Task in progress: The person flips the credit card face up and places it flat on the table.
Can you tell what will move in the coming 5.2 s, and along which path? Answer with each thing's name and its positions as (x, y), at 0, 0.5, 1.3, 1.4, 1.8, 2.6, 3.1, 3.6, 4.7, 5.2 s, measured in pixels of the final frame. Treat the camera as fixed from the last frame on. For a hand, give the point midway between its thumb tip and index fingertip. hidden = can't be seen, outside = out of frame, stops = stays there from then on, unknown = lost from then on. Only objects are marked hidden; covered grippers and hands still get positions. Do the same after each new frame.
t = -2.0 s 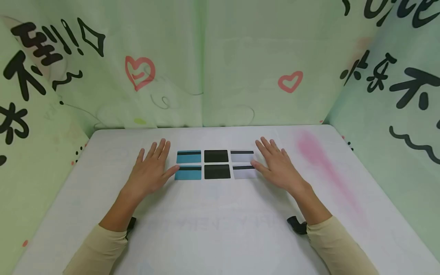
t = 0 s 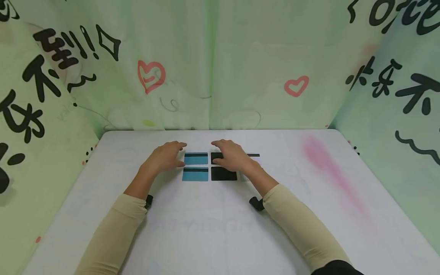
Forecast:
right hand: (219, 151) (213, 154) stops

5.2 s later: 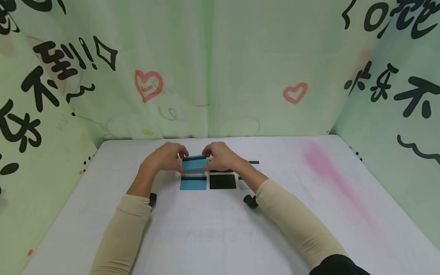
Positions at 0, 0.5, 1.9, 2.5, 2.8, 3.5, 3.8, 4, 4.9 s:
blue credit card: (195, 163) (194, 163) (196, 161) (198, 158) (199, 158) (203, 158) stops
right hand: (209, 161) (209, 162) (211, 158) (210, 153) stops

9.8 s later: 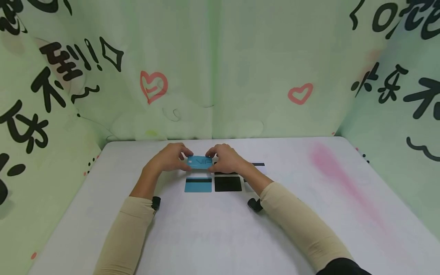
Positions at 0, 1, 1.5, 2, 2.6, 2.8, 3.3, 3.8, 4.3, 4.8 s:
left hand: (199, 161) (198, 164) (197, 166) (198, 166) (198, 166) (199, 165) (199, 165) (201, 173) (198, 179) (199, 183)
right hand: (213, 162) (214, 164) (214, 166) (215, 166) (214, 167) (214, 167) (214, 167) (213, 173) (212, 181) (213, 183)

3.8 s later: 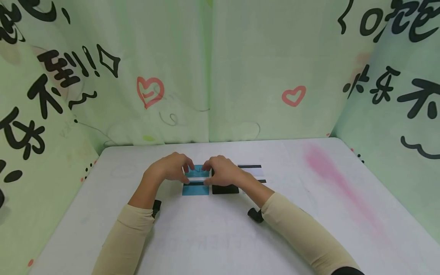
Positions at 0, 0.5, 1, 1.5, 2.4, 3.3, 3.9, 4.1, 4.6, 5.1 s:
blue credit card: (196, 189) (196, 189) (196, 189) (196, 188) (196, 188) (195, 182) (196, 181) (197, 179) (196, 176) (198, 175)
left hand: (198, 176) (195, 182) (196, 186) (194, 186) (194, 186) (193, 181) (194, 179) (194, 179) (194, 177) (193, 174)
right hand: (210, 176) (209, 184) (210, 186) (210, 186) (211, 187) (211, 181) (212, 179) (213, 178) (213, 175) (214, 172)

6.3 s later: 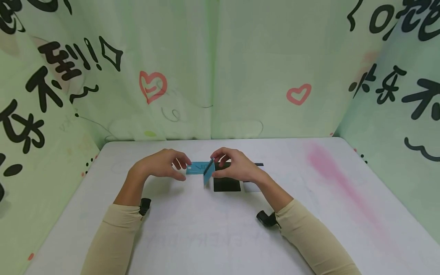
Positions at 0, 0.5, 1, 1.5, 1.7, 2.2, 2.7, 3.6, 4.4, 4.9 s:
blue credit card: (209, 172) (210, 172) (211, 172) (210, 172) (210, 172) (210, 173) (209, 173) (204, 175) (201, 174) (199, 175)
right hand: (218, 166) (217, 167) (217, 167) (215, 169) (215, 170) (215, 172) (213, 174) (211, 177) stops

